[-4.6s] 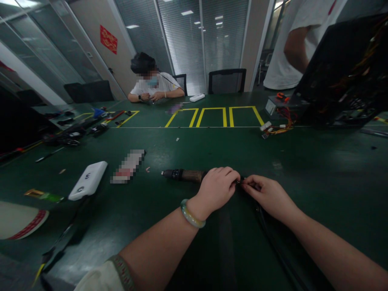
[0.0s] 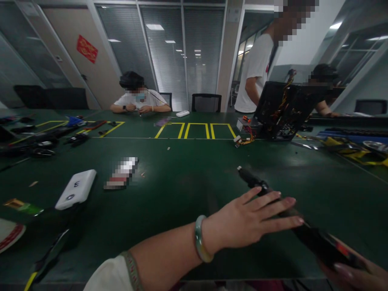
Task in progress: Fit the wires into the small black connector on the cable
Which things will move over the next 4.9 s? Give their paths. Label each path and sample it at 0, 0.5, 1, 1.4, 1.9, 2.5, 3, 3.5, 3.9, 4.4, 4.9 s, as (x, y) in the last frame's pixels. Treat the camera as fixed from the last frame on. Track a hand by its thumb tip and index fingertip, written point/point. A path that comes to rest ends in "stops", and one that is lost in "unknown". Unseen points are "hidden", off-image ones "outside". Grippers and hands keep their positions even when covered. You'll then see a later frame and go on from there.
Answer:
black and brown electric screwdriver: hidden (235, 221) (218, 194) (200, 180) (197, 175) (197, 176) (198, 177) (201, 182) (202, 187) (195, 173) (195, 173)
black cable with connector: hidden hidden hidden (265, 200) (264, 199) (261, 194) (247, 214) (258, 206) (263, 213) (255, 211) (257, 206)
left hand: (265, 227)/(296, 222) (239, 232)/(249, 222) (224, 205)/(233, 195) (214, 189)/(217, 169) (208, 182)/(214, 165) (217, 175)/(218, 167) (219, 178)/(220, 170) (224, 181)/(225, 169) (223, 185)/(228, 177) (215, 178)/(220, 170) (216, 177)/(219, 168)

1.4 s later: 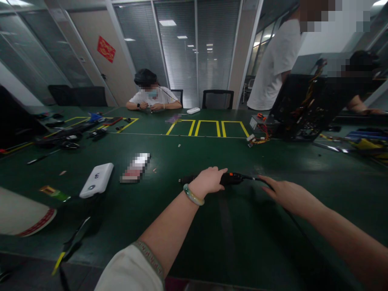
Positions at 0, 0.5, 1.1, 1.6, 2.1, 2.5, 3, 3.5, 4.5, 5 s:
black and brown electric screwdriver: (211, 179) (208, 174) (208, 175) (208, 176) (211, 181) (212, 187) (206, 172) stops
black cable with connector: (282, 206) (281, 204) (279, 199) (261, 220) (274, 212) (281, 221) (269, 217) (273, 212) (289, 197) (285, 202)
left hand: (225, 189)/(228, 169) (219, 182)/(225, 165) (228, 176)/(230, 167) (231, 179)/(232, 170) (237, 182)/(237, 169) (235, 187)/(240, 179) (227, 178)/(232, 171) (228, 177)/(231, 168) (234, 180)/(235, 174) (233, 178)/(234, 172)
right hand: (265, 188)/(260, 179) (276, 186)/(276, 189) (247, 163)/(244, 155) (242, 194)/(240, 191) (259, 184)/(257, 185) (263, 191)/(263, 193) (257, 175)/(260, 183) (256, 193)/(259, 198) (263, 168)/(270, 164) (265, 187)/(270, 177)

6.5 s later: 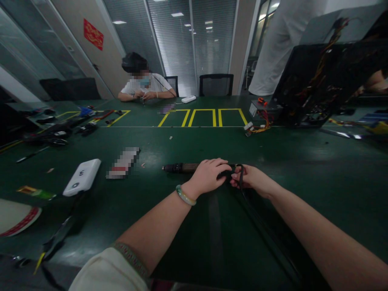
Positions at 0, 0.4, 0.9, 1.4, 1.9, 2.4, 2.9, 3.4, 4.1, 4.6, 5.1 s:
black cable with connector: (258, 214) (258, 216) (268, 210) (269, 217) (264, 214) (260, 217) (258, 216) stops
right hand: (229, 176)/(234, 173) (239, 170)/(239, 174) (246, 175)/(248, 156) (237, 174)/(238, 173) (235, 174)/(234, 173) (232, 172)/(230, 173) stops

